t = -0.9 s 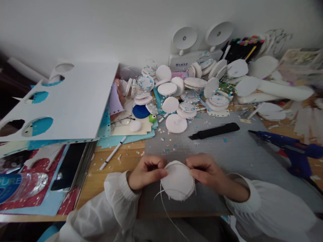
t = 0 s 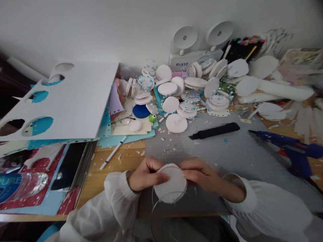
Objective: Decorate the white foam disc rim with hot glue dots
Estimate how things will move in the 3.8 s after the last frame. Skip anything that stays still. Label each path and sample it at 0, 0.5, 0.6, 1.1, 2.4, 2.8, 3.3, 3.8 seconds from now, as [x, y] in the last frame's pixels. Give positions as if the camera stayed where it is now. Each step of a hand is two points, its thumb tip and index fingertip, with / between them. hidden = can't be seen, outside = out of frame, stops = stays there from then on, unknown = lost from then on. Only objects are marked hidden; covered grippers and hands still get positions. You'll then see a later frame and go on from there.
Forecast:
white foam disc with wire loop: [170, 183] [169, 179] [169, 180] [165, 177] [165, 163] [166, 166] [166, 165] [180, 153]
left hand: [171, 177]/[157, 186] [169, 174]/[159, 185] [170, 174]/[159, 186] [164, 160]/[155, 174] [169, 166]/[167, 176] [173, 169]/[170, 178] [173, 168]/[169, 177] [160, 165]/[162, 178]
right hand: [179, 173]/[191, 183] [180, 164]/[192, 179] [178, 166]/[192, 178] [180, 167]/[185, 187] [175, 173]/[175, 182] [180, 180]/[178, 186] [181, 178]/[179, 182] [185, 155]/[194, 169]

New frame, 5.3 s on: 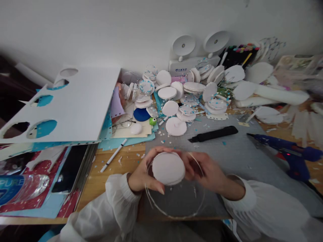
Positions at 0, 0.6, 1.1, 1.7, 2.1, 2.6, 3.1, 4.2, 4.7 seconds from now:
white foam disc with wire loop: [169, 168] [163, 154] [164, 164] [161, 163] [159, 157] [161, 160] [164, 166] stops
left hand: [167, 198]/[170, 152] [170, 179]/[164, 142] [165, 177]/[172, 148] [164, 180]/[167, 141] [170, 172]/[161, 141] [174, 177]/[163, 145] [175, 188]/[170, 152] [171, 188]/[173, 153] [174, 182]/[172, 148]
right hand: [186, 150]/[192, 170] [186, 153]/[184, 161] [182, 156]/[180, 165] [177, 159]/[177, 168] [182, 148]/[186, 171] [180, 149]/[178, 160] [179, 153]/[177, 162] [180, 153]/[175, 155] [179, 153]/[174, 149]

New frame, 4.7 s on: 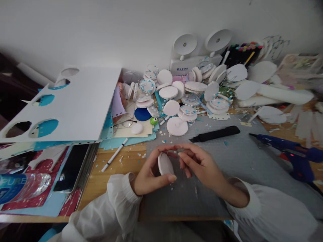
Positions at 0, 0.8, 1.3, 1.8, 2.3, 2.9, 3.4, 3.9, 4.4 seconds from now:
white foam disc with wire loop: [166, 167] [175, 172] [176, 168] [179, 169] [181, 166] [181, 158] [180, 160] [181, 162] [187, 179]
left hand: [175, 182]/[173, 148] [162, 154]/[168, 152] [168, 157]/[167, 169] [170, 164]/[167, 172] [164, 156]/[164, 157] [166, 166]/[171, 163] [168, 162]/[169, 164] [172, 166]/[170, 168] [179, 173]/[176, 184]
right hand: [180, 153]/[175, 149] [180, 157]/[180, 163] [179, 161]/[178, 165] [182, 166]/[176, 165] [184, 163]/[177, 162] [182, 166]/[175, 165] [181, 165]/[174, 162] [183, 165]/[177, 165] [186, 169]/[182, 171]

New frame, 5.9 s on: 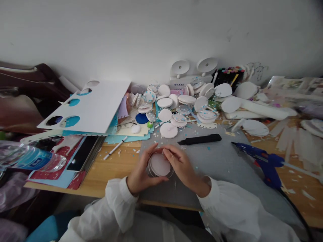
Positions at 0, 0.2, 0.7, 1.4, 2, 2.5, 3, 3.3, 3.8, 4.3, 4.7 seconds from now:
white foam disc with wire loop: [160, 165] [162, 161] [150, 149] [150, 147] [143, 151] [139, 155] [139, 158] [139, 149] [141, 149] [142, 149] [164, 122]
left hand: [168, 183]/[157, 145] [169, 179]/[162, 148] [157, 165]/[151, 142] [155, 171]/[156, 143] [152, 174]/[154, 146] [148, 171]/[156, 153] [149, 170]/[158, 157] [144, 155]/[152, 146] [147, 173]/[155, 142] [147, 175]/[155, 144] [138, 142]/[139, 145]
right hand: [165, 150]/[162, 151] [167, 149]/[163, 148] [163, 152]/[163, 150] [164, 148]/[162, 147] [163, 151]/[158, 147] [161, 155]/[154, 149] [163, 159]/[152, 160] [162, 160]/[158, 150] [157, 166]/[154, 158] [157, 164]/[154, 161] [176, 138]/[173, 138]

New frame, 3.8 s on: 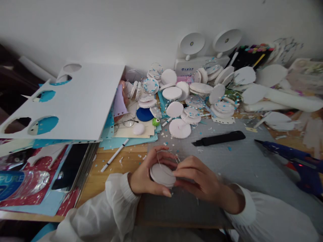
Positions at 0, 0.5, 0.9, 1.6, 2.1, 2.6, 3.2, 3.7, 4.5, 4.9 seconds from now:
white foam disc with wire loop: [163, 175] [164, 175] [198, 129] [191, 145] [191, 145] [179, 138] [162, 147] [157, 167] [172, 179] [172, 179]
black utility knife: [220, 138] [220, 138] [220, 138] [211, 142] [235, 167] [241, 146] [270, 143] stops
stack of foam discs with blue flecks: [191, 115] [191, 115] [191, 115] [191, 115] [191, 115] [191, 115] [191, 115] [191, 114] [204, 79] [199, 88]
left hand: [170, 202]/[170, 150] [169, 205]/[171, 153] [147, 153]/[148, 155] [135, 196]/[136, 226] [147, 198]/[151, 213] [180, 138]/[170, 132] [169, 147]/[170, 149] [155, 179]/[157, 181] [173, 153]/[174, 147] [186, 139]/[181, 124]
right hand: [178, 185]/[174, 176] [179, 184]/[175, 181] [201, 144]/[197, 144] [220, 142]/[210, 133] [231, 169]/[224, 153] [246, 156]/[233, 135] [209, 125]/[208, 122] [201, 123]/[202, 115] [215, 84]/[219, 67] [208, 84]/[207, 67]

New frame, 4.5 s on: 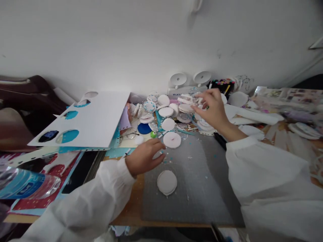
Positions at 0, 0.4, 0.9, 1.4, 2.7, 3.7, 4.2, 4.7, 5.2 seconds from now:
white foam disc with wire loop: [167, 182] [167, 182] [167, 182] [167, 182] [157, 171] [107, 190] [162, 169] [162, 166] [164, 165]
white foam disc with pink mark: [172, 140] [173, 138] [172, 139] [164, 116] [172, 99] stops
teal tweezers: [187, 132] [187, 132] [183, 129] [200, 124] [184, 140] [171, 155] [183, 140] [188, 143] [189, 148]
left hand: [165, 156]/[167, 151] [178, 148]/[174, 136] [175, 147]/[174, 133] [169, 123]/[164, 110] [156, 184]/[152, 157] [105, 201]/[93, 177] [160, 183]/[160, 154] [160, 180]/[160, 150] [163, 183]/[157, 148]
right hand: [193, 106]/[194, 96] [190, 106]/[188, 95] [189, 133]/[187, 132] [203, 129]/[202, 130] [187, 143]/[183, 141] [177, 151]/[172, 153] [186, 142]/[184, 139] [187, 146]/[186, 141] [184, 152]/[184, 156]

